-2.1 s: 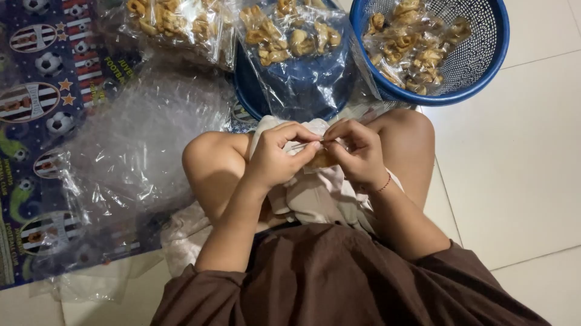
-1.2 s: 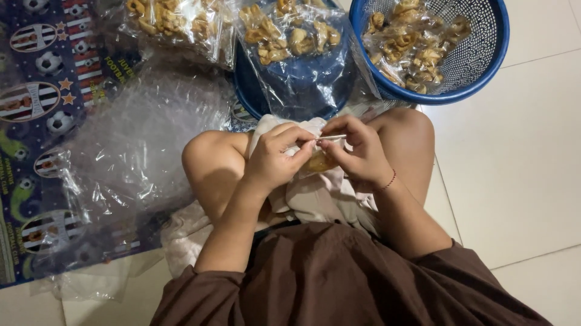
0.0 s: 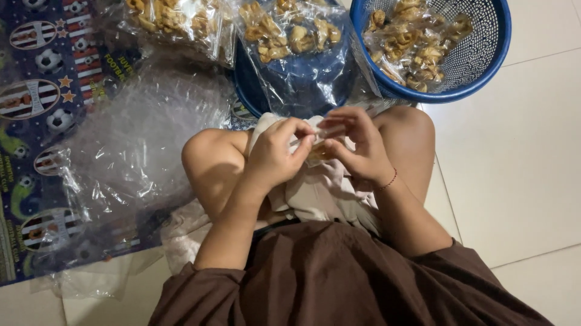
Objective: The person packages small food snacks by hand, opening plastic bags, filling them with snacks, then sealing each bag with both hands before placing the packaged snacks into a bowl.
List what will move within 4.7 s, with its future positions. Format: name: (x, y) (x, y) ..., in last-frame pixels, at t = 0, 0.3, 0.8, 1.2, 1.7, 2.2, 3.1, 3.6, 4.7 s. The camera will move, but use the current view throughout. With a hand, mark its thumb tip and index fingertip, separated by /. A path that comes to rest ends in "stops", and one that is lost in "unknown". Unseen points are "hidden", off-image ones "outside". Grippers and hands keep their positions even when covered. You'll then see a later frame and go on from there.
small clear snack packet: (319, 150) (319, 157) (335, 139) (317, 91) (296, 36) outside outside stops
small clear snack packet: hidden hidden hidden hidden hidden hidden hidden outside (401, 16)
large clear bag partly filled with snack packets: (299, 54) (299, 54) (302, 42) (296, 41) (289, 36) (290, 29) (302, 28) (306, 34) (303, 39)
left hand: (310, 137)/(310, 135) (317, 143)/(316, 139) (312, 103)/(322, 89) (315, 97)/(328, 83) (312, 91)/(328, 80) (320, 88)/(333, 75) (289, 27)/(281, 3) (280, 34)/(275, 10) (267, 83)/(271, 79)
right hand: (327, 141)/(330, 117) (328, 146)/(327, 139) (344, 121)/(343, 118) (321, 98)/(317, 101) (307, 16)/(310, 12) (292, 7)/outside (286, 35)/(286, 10) (367, 98)/(357, 103) (425, 16)/(428, 21)

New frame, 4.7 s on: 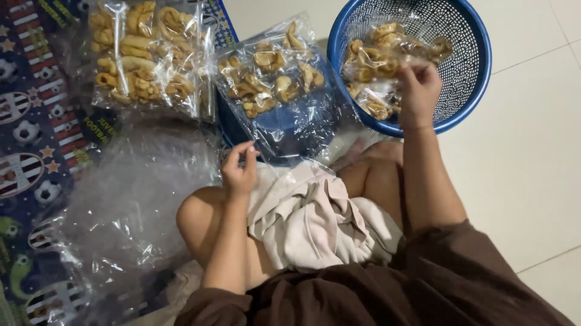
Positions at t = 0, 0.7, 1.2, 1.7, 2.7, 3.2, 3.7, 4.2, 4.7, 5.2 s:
small clear snack packet: (377, 65) (310, 187) (300, 219) (303, 212) (300, 224) (297, 226) (298, 221) (295, 220) (295, 216) (300, 214)
left hand: (250, 148)/(254, 144) (296, 186)/(290, 174) (303, 208)/(293, 188) (295, 198)/(287, 184) (295, 206)/(292, 204) (289, 207)/(293, 210) (294, 208)/(292, 207) (288, 206)/(288, 207) (289, 202)/(293, 202) (296, 199)/(296, 202)
right hand: (401, 64)/(404, 68) (334, 139)/(332, 139) (294, 200)/(297, 186) (308, 184)/(306, 178) (309, 208)/(303, 206) (308, 203)/(305, 206) (308, 204)/(306, 199) (302, 200)/(300, 199) (302, 198)/(299, 190) (305, 189)/(305, 194)

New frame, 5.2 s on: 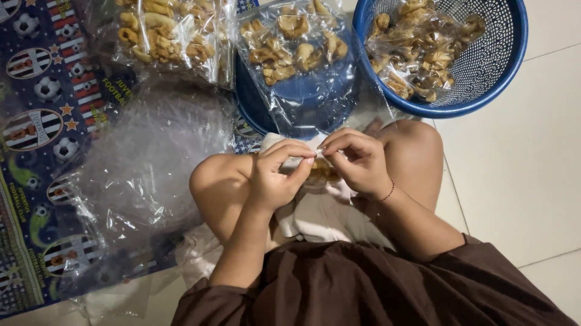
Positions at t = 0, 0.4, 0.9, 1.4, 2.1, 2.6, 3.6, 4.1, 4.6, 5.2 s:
small clear snack packet: (320, 168) (316, 169) (316, 168) (314, 167) (315, 168) (314, 168) (323, 163) (346, 184) (349, 162) (295, 73)
left hand: (316, 156)/(317, 158) (310, 155)/(312, 155) (310, 155)/(310, 158) (307, 153)/(310, 153) (309, 158)/(307, 161) (305, 154)/(304, 157) (308, 155)/(307, 149) (333, 161)/(327, 155) (320, 127)/(328, 115) (316, 132)/(335, 115)
right hand: (325, 150)/(324, 153) (316, 156)/(318, 155) (323, 152)/(320, 152) (313, 154)/(311, 151) (321, 154)/(312, 158) (313, 159)/(311, 152) (329, 155)/(331, 131) (351, 174)/(343, 158) (356, 147)/(351, 136) (292, 72)/(304, 45)

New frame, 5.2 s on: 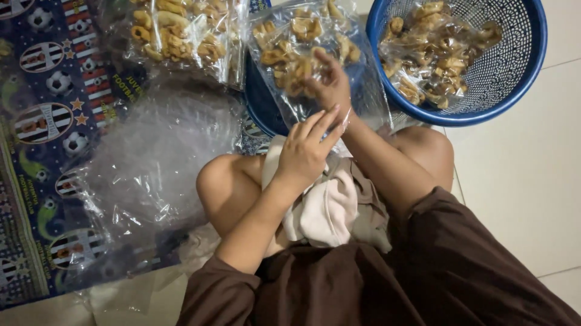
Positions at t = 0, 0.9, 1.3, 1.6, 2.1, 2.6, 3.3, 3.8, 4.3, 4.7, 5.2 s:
small clear snack packet: (305, 76) (335, 29) (335, 9) (338, 5) (346, 12) stops
small clear packet with ring snack: hidden hidden hidden hidden hidden hidden (418, 48) (417, 50) (421, 85) (329, 190) (325, 216)
left hand: (325, 137)/(345, 122) (316, 143)/(341, 119) (326, 144)/(348, 119) (315, 142)/(339, 120) (315, 146)/(325, 131) (285, 75)/(276, 56) (279, 138)/(273, 121) (280, 149)/(272, 130) (304, 162)/(293, 137) (334, 177)/(330, 163) (334, 205)/(331, 193)
right hand: (303, 76)/(316, 49) (356, 16)/(340, 23) (342, 50)/(350, 11) (320, 35)/(355, 10) (308, 60)/(333, 24) (421, 109)/(402, 109) (407, 62)/(403, 66) (417, 45)/(427, 27) (439, 103)/(440, 83) (357, 174)/(351, 158) (343, 179)/(344, 160)

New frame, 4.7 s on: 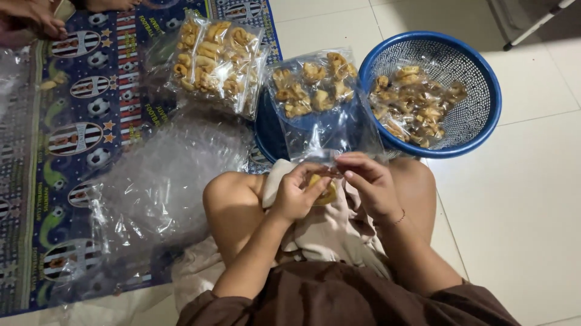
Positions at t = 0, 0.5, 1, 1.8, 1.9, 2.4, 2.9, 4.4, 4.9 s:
small clear packet with ring snack: (322, 188) (318, 214) (329, 220) (324, 201) (324, 201) (323, 203) (321, 212) (319, 206) (318, 203)
left hand: (326, 179)/(324, 167) (326, 205)/(324, 195) (316, 189)/(319, 183) (316, 190)/(319, 188) (317, 191)/(320, 188) (319, 193)/(319, 191) (313, 190)/(316, 190) (315, 196)/(319, 196) (313, 195)/(316, 193)
right hand: (346, 174)/(341, 161) (334, 178)/(335, 162) (327, 187)/(325, 183) (327, 192)/(325, 186) (329, 190)/(327, 185) (327, 195)/(327, 192) (327, 188)/(325, 186) (322, 196)/(323, 199) (320, 196)/(318, 192)

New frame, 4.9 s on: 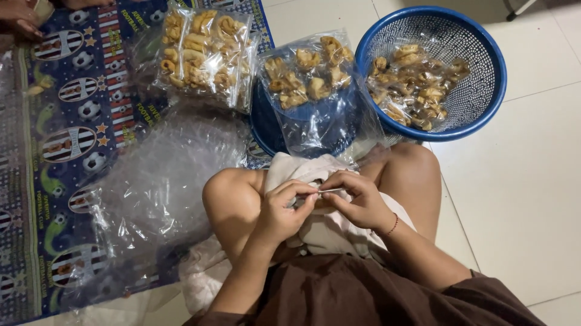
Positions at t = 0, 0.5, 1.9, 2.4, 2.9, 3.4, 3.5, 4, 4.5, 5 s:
small clear packet with ring snack: (321, 201) (321, 200) (326, 193) (327, 185) (327, 192) (328, 191) (328, 190) (329, 190) (327, 190) (325, 195)
left hand: (316, 193)/(319, 192) (315, 192)/(314, 191) (324, 166)/(326, 165) (323, 175)/(322, 171) (320, 169)/(323, 169) (322, 175)/(321, 174) (320, 179)/(318, 175) (323, 175)/(328, 173) (321, 174)/(323, 175) (320, 194)/(320, 182)
right hand: (323, 194)/(321, 190) (324, 189)/(321, 192) (333, 168)/(332, 167) (332, 171)/(328, 171) (330, 169)/(330, 168) (328, 175)/(325, 180) (329, 177)/(324, 182) (329, 175)/(330, 179) (330, 175)/(327, 173) (325, 183)/(323, 189)

